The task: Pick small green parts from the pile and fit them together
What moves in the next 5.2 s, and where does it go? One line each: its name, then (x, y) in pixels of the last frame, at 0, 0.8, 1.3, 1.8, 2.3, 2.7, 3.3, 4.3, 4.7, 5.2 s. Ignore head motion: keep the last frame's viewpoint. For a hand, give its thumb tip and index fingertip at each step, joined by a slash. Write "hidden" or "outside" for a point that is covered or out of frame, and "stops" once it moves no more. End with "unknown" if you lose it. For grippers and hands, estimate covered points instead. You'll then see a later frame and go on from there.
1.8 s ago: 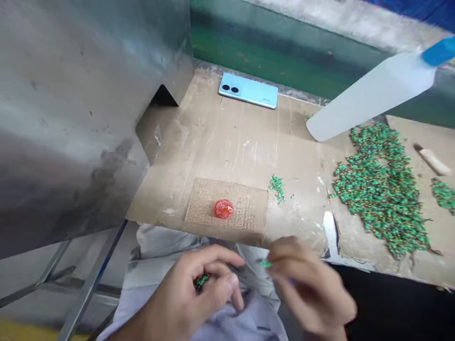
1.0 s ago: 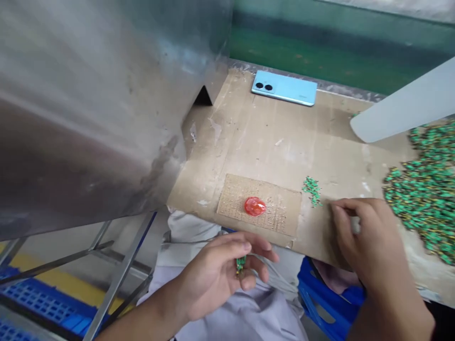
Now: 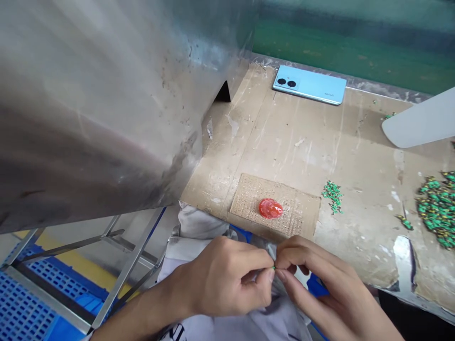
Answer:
few green and gold parts: hidden (241, 237) (245, 241) (259, 249) (257, 251) (268, 258) (274, 254) (252, 255) hidden hidden
tiny green pin part: (274, 268) (281, 210) (298, 215) (305, 237) (304, 237) (310, 239) (305, 236) (296, 270) (286, 273) (285, 277)
left hand: (266, 271)/(253, 291) (253, 248)/(266, 228) (252, 247)/(271, 221) (265, 251)/(283, 233) (265, 258)/(284, 236) (284, 270)/(293, 246) (288, 257)/(288, 248) (295, 279)/(283, 270) (296, 283)/(293, 271) (292, 283)/(294, 277)
right hand: (282, 271)/(280, 279) (288, 214)/(283, 219) (306, 221)/(303, 225) (310, 242)/(308, 247) (309, 242)/(309, 249) (313, 244)/(314, 250) (307, 239)/(309, 247) (299, 275)/(298, 282) (292, 275)/(289, 283) (289, 276)/(289, 287)

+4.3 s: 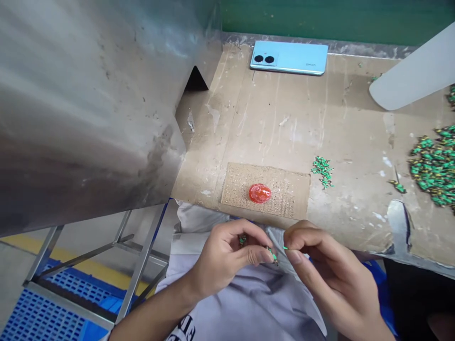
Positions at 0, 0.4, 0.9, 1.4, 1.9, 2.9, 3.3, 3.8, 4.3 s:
few green and gold parts: (242, 240) hidden hidden hidden hidden (242, 245) (254, 229) (258, 234) (252, 241)
tiny green pin part: (286, 248) (276, 253) (274, 256) (272, 258) (282, 255) (269, 251) hidden hidden hidden
left hand: (283, 256)/(273, 250) (285, 260)/(281, 250) (281, 260)/(281, 255) (279, 259)/(275, 259) (283, 265)/(285, 252) (261, 251)/(265, 257) (259, 233)/(267, 220) (270, 238)/(271, 230) (286, 243)/(296, 250)
right hand: (289, 252)/(288, 259) (282, 253)/(278, 261) (279, 254)/(278, 264) (277, 260)/(273, 265) (288, 258)/(279, 257) (287, 265)/(266, 261) (420, 192)/(432, 183) (333, 181)/(330, 185) (293, 250)/(286, 256)

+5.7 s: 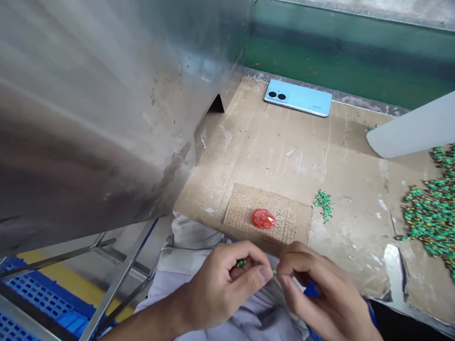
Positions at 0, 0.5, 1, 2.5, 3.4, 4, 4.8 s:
few green and gold parts: (241, 262) hidden hidden hidden hidden hidden (265, 270)
tiny green pin part: (274, 272) (276, 220) (304, 207) (297, 208) (299, 207) (306, 211) (290, 269)
left hand: (274, 273)/(268, 284) (251, 249)/(267, 236) (249, 248)/(266, 236) (249, 249)/(267, 235) (250, 250)/(267, 236) (250, 256)/(264, 241) (276, 281)/(274, 266)
right hand: (281, 266)/(283, 281) (281, 222)/(281, 229) (306, 213)/(305, 218) (301, 211)/(302, 218) (306, 210)/(305, 218) (312, 216)/(311, 221) (296, 268)/(295, 280)

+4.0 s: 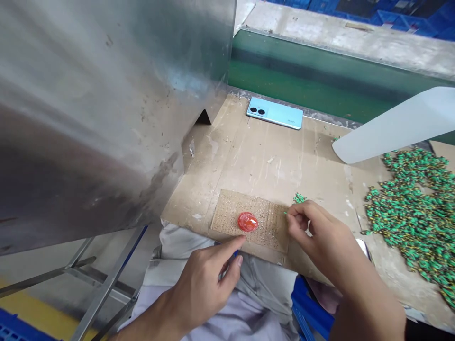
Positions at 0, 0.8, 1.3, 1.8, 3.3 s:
few green and gold parts: hidden (247, 268) (253, 279) (256, 288) (257, 285)
tiny green pin part: (286, 213) (271, 267) (256, 278) (258, 288) (259, 286)
left hand: (236, 259)/(249, 243) (257, 278)/(254, 263) (265, 289)/(262, 276) (266, 295)/(262, 291) (253, 290)/(263, 287)
right hand: (290, 217)/(290, 221) (275, 265)/(275, 276) (259, 279)/(261, 291) (260, 285)/(261, 298) (270, 300)/(256, 301)

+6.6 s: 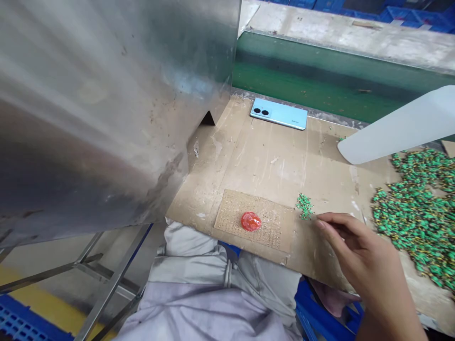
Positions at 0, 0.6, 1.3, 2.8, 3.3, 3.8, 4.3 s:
tiny green pin part: hidden (267, 250) hidden (280, 220) (284, 218) hidden hidden
handful of green and gold parts: hidden (198, 296) (228, 279) (225, 266) stops
right hand: (318, 221)/(315, 222) (277, 256)/(275, 252) (268, 257)/(260, 259) (285, 223)/(283, 226) (289, 221)/(287, 226) stops

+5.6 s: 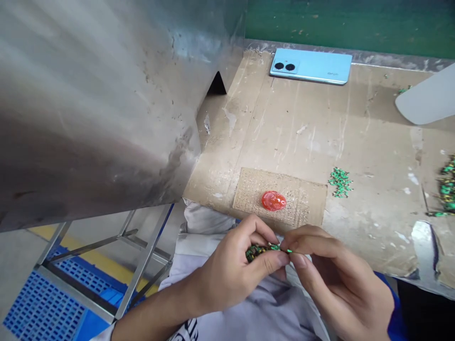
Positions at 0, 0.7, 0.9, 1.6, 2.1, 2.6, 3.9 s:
tiny green pin part: (289, 251) (288, 245) (284, 249) (284, 257) (283, 263) (284, 266) (280, 256)
left hand: (300, 263)/(277, 248) (288, 254)/(287, 246) (287, 257)/(285, 248) (285, 264)/(285, 257) (293, 273)/(284, 268) (290, 274)/(285, 269) (271, 257)/(284, 259)
right hand: (290, 256)/(288, 259) (289, 247)/(290, 255) (286, 250)/(288, 259) (287, 257)/(285, 265) (288, 265)/(286, 274) (285, 273)/(284, 278) (283, 263)/(283, 267)

